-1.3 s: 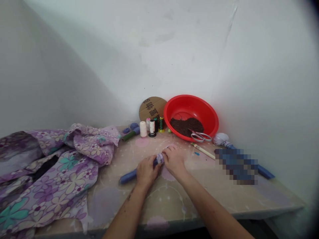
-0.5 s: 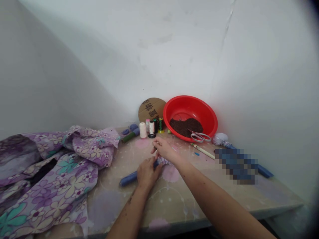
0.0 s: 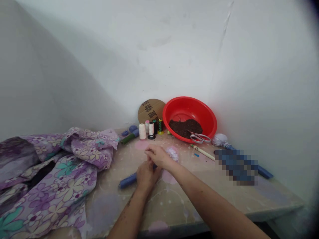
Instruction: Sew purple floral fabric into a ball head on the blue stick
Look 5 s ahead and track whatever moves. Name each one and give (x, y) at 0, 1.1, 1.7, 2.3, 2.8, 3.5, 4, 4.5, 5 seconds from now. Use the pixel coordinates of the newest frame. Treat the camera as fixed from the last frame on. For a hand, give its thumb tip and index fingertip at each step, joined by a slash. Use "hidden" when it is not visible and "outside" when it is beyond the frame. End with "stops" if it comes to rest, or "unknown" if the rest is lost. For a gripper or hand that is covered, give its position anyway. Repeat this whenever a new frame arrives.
right hand: (147, 153)/(146, 156) (168, 164)/(164, 164) (166, 169)/(163, 171) (165, 169)/(162, 171) (163, 166)/(162, 167) (163, 166)/(162, 170) (161, 157)/(161, 158) (157, 146)/(156, 149) (143, 155)/(143, 157)

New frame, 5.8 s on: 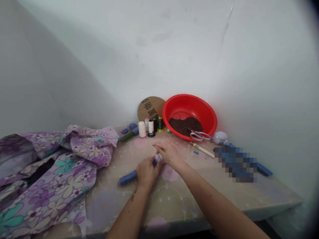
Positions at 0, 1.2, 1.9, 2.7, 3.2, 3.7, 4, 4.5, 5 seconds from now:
scissors with grey-white handles: (196, 134) (196, 134) (196, 134) (194, 132) (198, 131) (203, 134) (193, 141) (175, 181) (172, 175)
left hand: (161, 160)/(155, 158) (159, 156)/(160, 158) (158, 154)/(158, 158) (158, 154)/(158, 157) (159, 153)/(158, 157) (160, 149)/(159, 154) (156, 149)/(156, 153) (151, 149)/(152, 150) (151, 150)/(152, 152)
right hand: (156, 146)/(154, 149) (165, 147)/(162, 148) (166, 156)/(165, 162) (194, 134)/(197, 134) (195, 130)/(195, 132) (200, 126)/(199, 135) (192, 141)/(189, 148) (180, 177)/(171, 192) (174, 168)/(165, 181)

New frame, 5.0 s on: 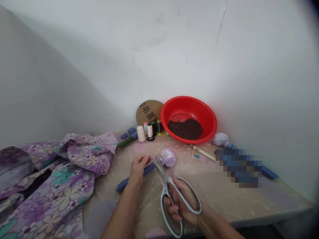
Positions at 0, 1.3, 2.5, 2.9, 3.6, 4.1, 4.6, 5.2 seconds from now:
scissors with grey-white handles: (169, 184) (182, 154) (185, 155) stops
left hand: (149, 156)/(150, 159) (152, 157)/(153, 162) (161, 161)/(164, 167) (165, 165)/(164, 171) (166, 170)/(162, 178) (167, 165)/(166, 167) (166, 167)/(162, 172) (168, 168)/(165, 174)
right hand: (173, 175)/(163, 190) (182, 157)/(183, 153) (163, 155)/(165, 161) (165, 156)/(167, 161) (174, 151)/(173, 156) (168, 155)/(169, 161) (171, 157)/(171, 162) (170, 158)/(170, 164)

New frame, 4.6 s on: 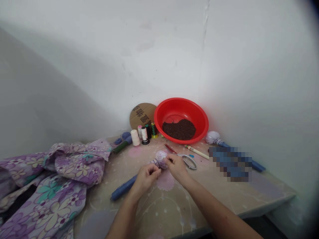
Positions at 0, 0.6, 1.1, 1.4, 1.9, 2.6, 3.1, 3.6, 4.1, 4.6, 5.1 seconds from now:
blue stick with purple floral fabric ball head: (145, 170) (145, 171) (145, 170) (145, 170) (145, 171) (145, 172) (144, 172) (145, 172) (144, 172) (140, 169) (137, 172)
left hand: (161, 170)/(158, 176) (163, 171)/(160, 177) (163, 170)/(162, 175) (161, 171)/(159, 178) (165, 171)/(164, 180) (179, 187)/(179, 189) (157, 167)/(159, 168) (157, 163)/(153, 157) (159, 166)/(155, 163) (155, 163)/(152, 160) (154, 166)/(149, 157)
right hand: (166, 159)/(166, 165) (165, 161)/(165, 166) (164, 161)/(164, 167) (166, 161)/(165, 166) (171, 157)/(171, 163) (168, 158)/(168, 161) (160, 165)/(159, 166) (167, 153)/(165, 154) (169, 155)/(169, 157) (161, 152)/(162, 152) (136, 142)/(136, 136)

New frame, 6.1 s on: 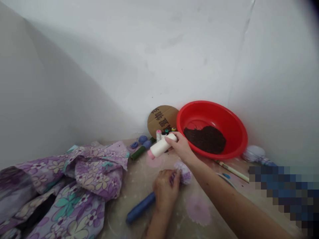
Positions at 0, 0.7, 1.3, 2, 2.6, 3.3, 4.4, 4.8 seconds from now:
large white thread spool with pink core: (162, 146) (184, 172) (187, 174) (175, 173) (173, 176) (168, 166) (149, 157) (162, 161)
left hand: (178, 174)/(176, 173) (184, 178)/(182, 179) (169, 172)/(165, 164) (168, 171)/(165, 168) (164, 168)/(161, 165) (160, 168)/(160, 164) (149, 166)/(145, 161) (162, 170)/(156, 161)
right hand: (167, 139)/(168, 135) (199, 168)/(192, 175) (201, 169)/(195, 178) (201, 183)/(196, 184) (214, 177)/(209, 180) (222, 164)/(218, 164) (226, 163)/(225, 161) (229, 163)/(228, 163)

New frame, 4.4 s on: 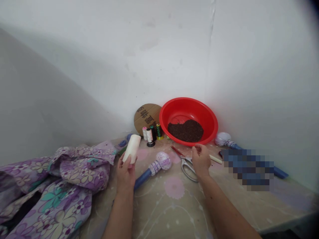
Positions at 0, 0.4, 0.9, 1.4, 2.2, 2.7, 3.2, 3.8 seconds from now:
large white thread spool with pink core: (131, 150) (143, 151) (150, 153) (152, 152) (153, 173) (129, 161) (137, 163) (149, 166)
left hand: (130, 156)/(127, 153) (141, 158)/(136, 151) (149, 161)/(144, 152) (147, 158)/(151, 154) (156, 169)/(160, 162) (122, 157)/(130, 152) unknown
right hand: (195, 147)/(195, 147) (195, 146)/(195, 146) (152, 173)/(150, 163) (154, 165)/(155, 163) (157, 188)/(155, 183) (165, 166)/(169, 174) (180, 161)/(180, 167) (174, 171)/(169, 161)

